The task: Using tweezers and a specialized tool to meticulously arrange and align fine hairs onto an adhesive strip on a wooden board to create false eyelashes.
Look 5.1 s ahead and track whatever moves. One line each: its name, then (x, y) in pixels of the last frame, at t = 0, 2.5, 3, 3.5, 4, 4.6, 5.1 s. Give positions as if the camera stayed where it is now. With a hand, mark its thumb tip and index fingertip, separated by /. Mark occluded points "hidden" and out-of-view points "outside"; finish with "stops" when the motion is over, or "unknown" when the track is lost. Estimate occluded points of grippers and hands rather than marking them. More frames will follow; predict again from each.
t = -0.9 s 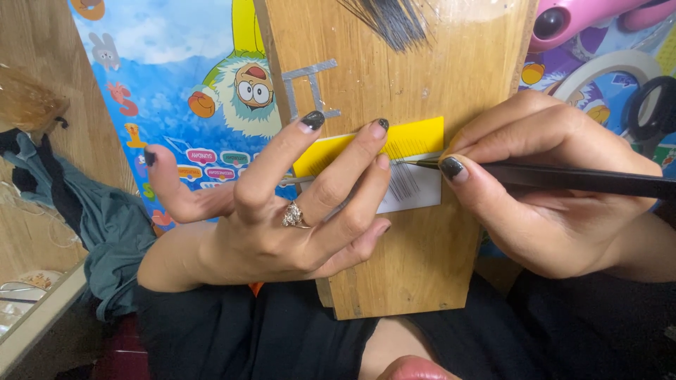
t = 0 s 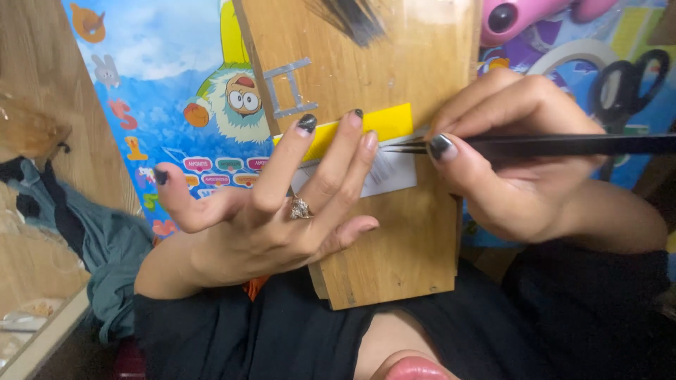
black tweezers: (539, 146) hidden (559, 51) (511, 51) (525, 44) (498, 53) (530, 76)
left hand: (377, 216)/(347, 128) outside (227, 143)/(192, 63) (240, 134)/(209, 85) (241, 121)/(210, 86) (244, 121)/(219, 89) (250, 121)/(220, 89)
right hand: (442, 136)/(454, 130) outside (448, 15)/(471, 1) (405, 8)/(425, 6) (423, 6)/(442, 3) outside/(408, 7) (414, 22)/(432, 26)

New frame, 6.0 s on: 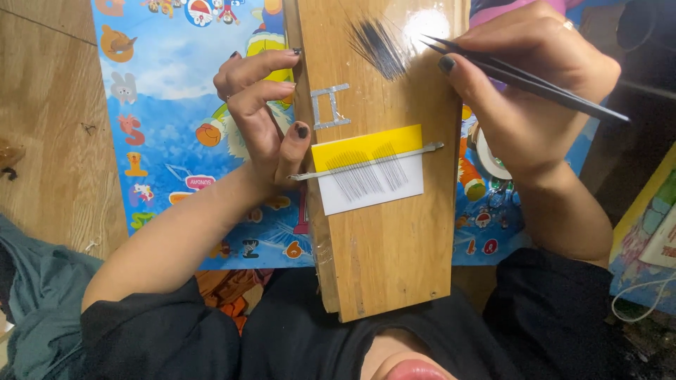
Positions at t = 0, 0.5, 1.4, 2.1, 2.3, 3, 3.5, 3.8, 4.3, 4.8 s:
black tweezers: (525, 79) (518, 72) (556, 67) (471, 134) (531, 95) (541, 52) (528, 45) (521, 46) (525, 47) (509, 73)
left hand: (304, 119)/(283, 94) (304, 122)/(285, 96) (284, 114)/(267, 89) (276, 114)/(264, 89) (286, 112)/(269, 91) (294, 116)/(279, 94) (291, 116)/(277, 94) stops
right hand: (452, 46)/(460, 47) (446, 46)/(458, 43) (456, 41)/(473, 28) (435, 89)/(445, 99) (453, 71)/(464, 70) (466, 45)/(471, 52) (462, 28)/(468, 21) (450, 27)/(458, 25) (459, 31)/(461, 25) unknown

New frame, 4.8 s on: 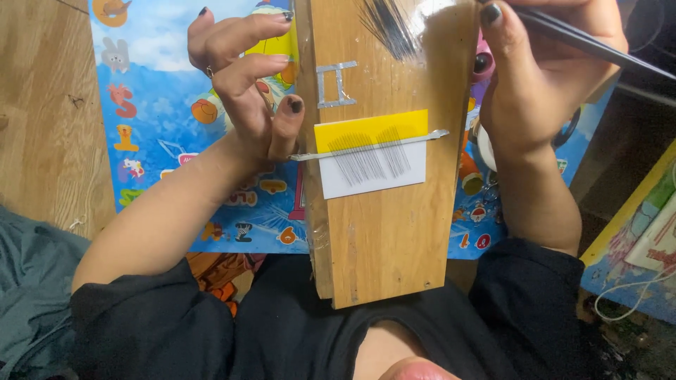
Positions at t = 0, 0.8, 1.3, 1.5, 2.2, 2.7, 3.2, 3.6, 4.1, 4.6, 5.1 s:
black tweezers: (520, 59) (488, 103) (508, 113) (486, 104) (484, 108) (510, 206) (495, 214) (493, 214) (497, 217) (487, 206) (489, 206)
left hand: (290, 97)/(277, 69) (269, 83)/(250, 53) (284, 157)/(260, 107) (305, 177)/(282, 143) (280, 131)/(252, 130) (401, 190)/(366, 148) (401, 172)/(370, 147) (403, 169)/(369, 150) (404, 171)/(369, 152) stops

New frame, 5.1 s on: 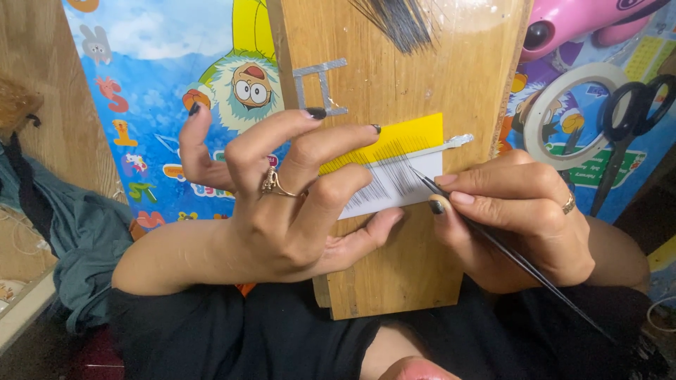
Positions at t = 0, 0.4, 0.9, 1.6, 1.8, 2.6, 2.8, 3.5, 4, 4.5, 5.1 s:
black tweezers: (510, 254) (519, 251) (545, 235) (551, 222) (549, 222) outside outside outside outside outside outside
left hand: (398, 200)/(350, 182) (400, 201)/(353, 184) (403, 207)/(362, 186) (397, 210)/(384, 168) (405, 222)/(404, 148) (425, 256)/(427, 214) (445, 298)/(473, 301) outside outside outside outside
right hand: (440, 210)/(466, 201) (439, 207)/(464, 193) (440, 199)/(462, 182) (438, 189)/(459, 179) (438, 189)/(458, 177) (600, 363)/(587, 335) outside outside outside outside outside

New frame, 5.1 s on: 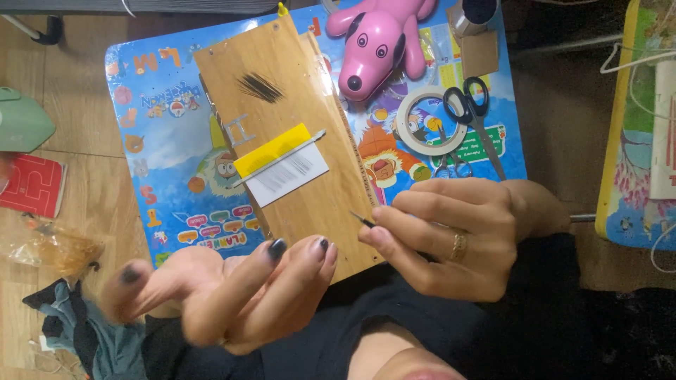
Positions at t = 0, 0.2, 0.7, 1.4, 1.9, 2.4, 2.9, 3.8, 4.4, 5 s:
black tweezers: (372, 226) (403, 192) (422, 218) (407, 217) (455, 216) (449, 231) (445, 207) (427, 211) (467, 232) (464, 226)
left hand: (328, 279)/(326, 241) (282, 241)/(279, 253) (246, 270)/(249, 283) (172, 292)/(160, 268) (25, 315)/(33, 343) (82, 341)/(85, 346) outside outside outside outside
right hand: (362, 242)/(385, 237) (373, 187)/(400, 201) (362, 181)/(370, 178) (366, 183)/(358, 177) (408, 178)/(427, 171) (393, 175)/(414, 177) (392, 142)/(395, 142) (376, 161)/(384, 160) (440, 171)/(456, 188) (437, 164)/(452, 182)

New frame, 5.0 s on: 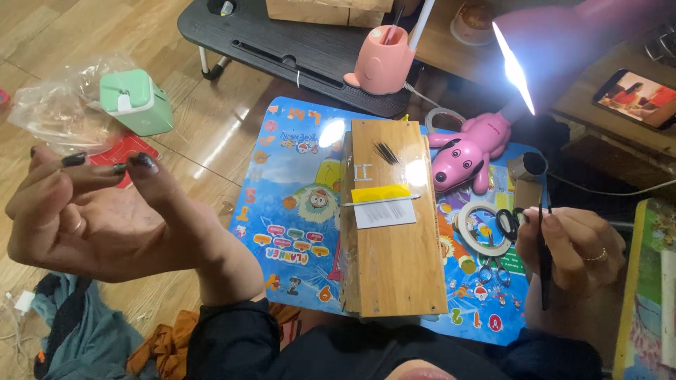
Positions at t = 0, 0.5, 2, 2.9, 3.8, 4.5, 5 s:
black tweezers: (545, 256) (543, 254) (480, 264) (489, 279) (509, 199) (494, 173) (455, 161)
left hand: (131, 163)/(70, 183) (119, 160)/(96, 151) (451, 247)/(469, 260) (434, 242)/(446, 252) (382, 125)/(375, 94) (341, 151)/(343, 135) (357, 186)/(350, 162)
right hand: (531, 212)/(545, 220) (528, 212)/(540, 217) (446, 238)/(435, 220) (449, 241)/(434, 223) (460, 166)/(467, 159) (456, 164)/(463, 156) (420, 157)/(428, 152)

